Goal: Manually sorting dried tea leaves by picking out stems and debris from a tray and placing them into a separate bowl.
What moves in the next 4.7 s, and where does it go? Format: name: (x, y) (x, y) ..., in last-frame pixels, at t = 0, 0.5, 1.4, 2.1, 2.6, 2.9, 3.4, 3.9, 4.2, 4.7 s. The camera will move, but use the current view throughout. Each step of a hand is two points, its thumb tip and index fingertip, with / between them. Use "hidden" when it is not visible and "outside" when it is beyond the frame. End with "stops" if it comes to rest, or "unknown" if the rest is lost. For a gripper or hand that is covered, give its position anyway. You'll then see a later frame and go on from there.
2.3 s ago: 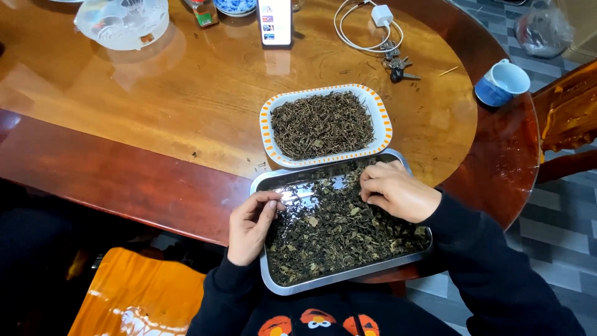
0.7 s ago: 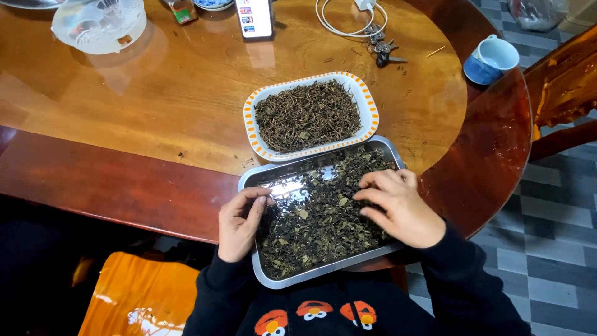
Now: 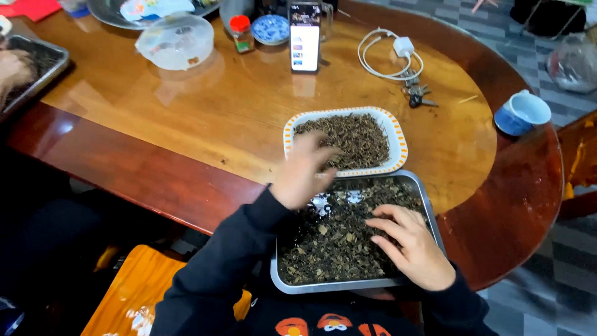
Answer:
pile of dark green dried tea leaves: (343, 238) (352, 241) (361, 233) (347, 234) (359, 233) (363, 231) (364, 236) (363, 233) (351, 234) (347, 237)
left hand: (335, 170)/(338, 151) (378, 260)/(400, 197) (327, 220)/(332, 216) (316, 215)/(325, 209) (331, 232)/(332, 220) (346, 221)/(334, 220) (344, 223)/(339, 217) (335, 225)/(324, 226) (332, 265)/(329, 220) (331, 238)/(329, 233)
right hand: (373, 238)/(367, 224) (402, 233)/(395, 223) (409, 218)/(403, 208) (368, 237)/(362, 232) (369, 203)/(368, 204) (367, 207)/(367, 210) (369, 207)/(370, 209) (379, 161)/(374, 160) (364, 226)/(347, 204) (357, 239)/(348, 225)

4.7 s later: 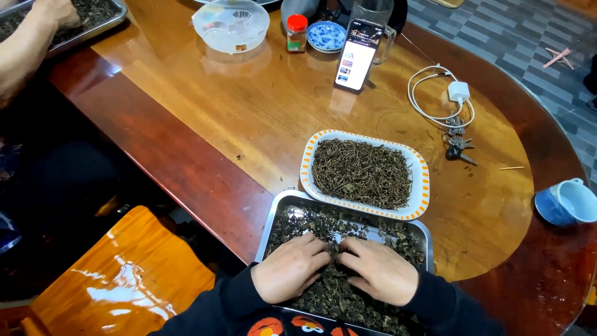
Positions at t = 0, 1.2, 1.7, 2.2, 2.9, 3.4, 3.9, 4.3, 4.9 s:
pile of dark green dried tea leaves: (338, 278) (359, 277) (353, 279) (355, 280) (363, 284) (359, 282) (361, 282) (354, 279) (359, 283)
left hand: (322, 272)/(321, 267) (324, 256)/(330, 253) (323, 257)/(330, 251) (332, 255)/(332, 244) (348, 246)/(348, 248) (346, 249)/(347, 248) (350, 240)/(347, 238) (341, 227)/(338, 224) (355, 254)/(352, 254)
right hand: (348, 281)/(343, 264) (401, 240)/(397, 236) (378, 262)/(381, 262) (378, 246)/(386, 248) (380, 240)/(388, 243) (380, 241)/(385, 241) (382, 240)/(386, 242) (379, 246)/(382, 246) (380, 247)/(384, 248)

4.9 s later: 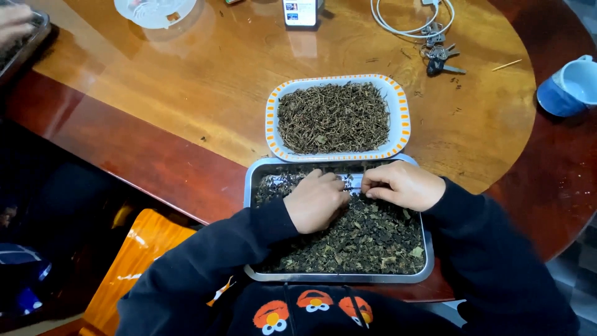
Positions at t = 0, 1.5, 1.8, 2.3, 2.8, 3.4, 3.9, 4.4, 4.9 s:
pile of dark green dried tea leaves: (350, 233) (345, 232) (342, 232) (341, 232) (341, 233) (349, 234) (332, 229) stops
left hand: (341, 207)/(339, 206) (314, 205)/(304, 185) (298, 205)/(292, 182) (332, 207)/(335, 196) (307, 219)/(307, 212) (326, 229)/(339, 214) (297, 212)/(308, 197) (292, 216)/(293, 212) (307, 219)/(307, 217)
right hand: (365, 193)/(369, 193) (395, 201)/(388, 175) (397, 215)/(388, 179) (356, 217)/(345, 198) (382, 185)/(374, 182) (379, 185)/(374, 181) (355, 208)/(350, 204) (356, 209)/(362, 203) (357, 205)/(361, 199)

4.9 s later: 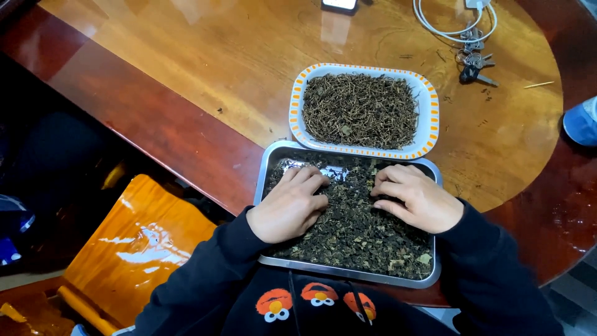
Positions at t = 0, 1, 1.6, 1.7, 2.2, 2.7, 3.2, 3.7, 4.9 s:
pile of dark green dried tea leaves: (347, 224) (347, 224) (344, 224) (344, 224) (348, 222) (335, 221) (322, 218) (324, 219) (345, 217)
left hand: (320, 210)/(320, 208) (326, 205)/(326, 199) (313, 193)/(312, 191) (314, 193)/(313, 190) (317, 231)/(315, 227) (313, 210)/(308, 209) (303, 209)/(302, 208) (301, 204)/(305, 204) (318, 204)/(312, 205)
right hand: (373, 204)/(377, 198) (373, 209)/(378, 209) (373, 207)/(379, 206) (373, 207)/(378, 206) (372, 206)/(377, 205) (350, 228)/(348, 229) (328, 236)/(333, 232) (340, 219)/(340, 219) (345, 274)/(324, 263)

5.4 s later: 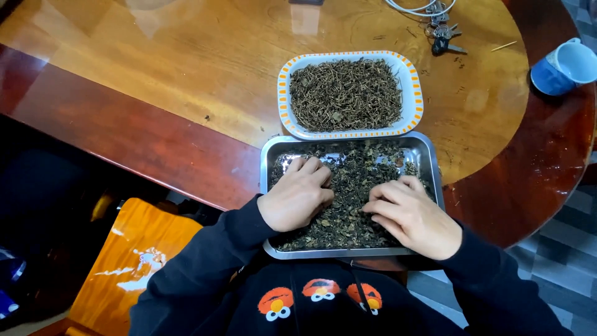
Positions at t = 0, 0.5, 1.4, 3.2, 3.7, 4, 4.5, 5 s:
pile of dark green dried tea leaves: (349, 201) (346, 200) (341, 202) (346, 163) (354, 159) (356, 164) (352, 190) (353, 193)
left hand: (326, 201)/(320, 204) (325, 199)/(317, 202) (320, 202)/(314, 203) (333, 202)/(324, 197) (332, 197)/(342, 186) (331, 198)/(329, 192) (321, 211)/(319, 211) (314, 230)/(320, 217)
right hand: (374, 215)/(369, 212) (370, 225)/(357, 214) (361, 210)/(365, 209) unknown

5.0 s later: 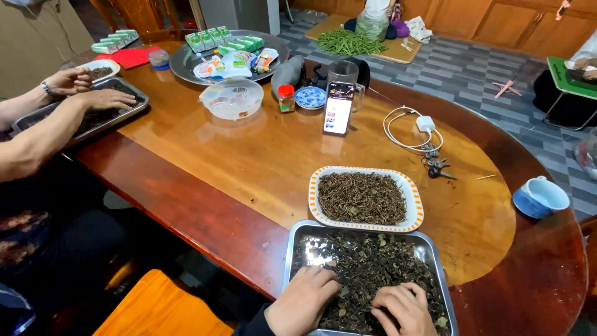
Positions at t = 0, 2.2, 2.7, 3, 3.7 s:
pile of dark green dried tea leaves: (366, 275) (357, 261) (352, 270) (367, 275) (364, 275)
left hand: (331, 304)/(337, 292) (342, 304)/(337, 301) (340, 317)/(334, 307) (340, 314)/(338, 307) (341, 319)/(337, 312)

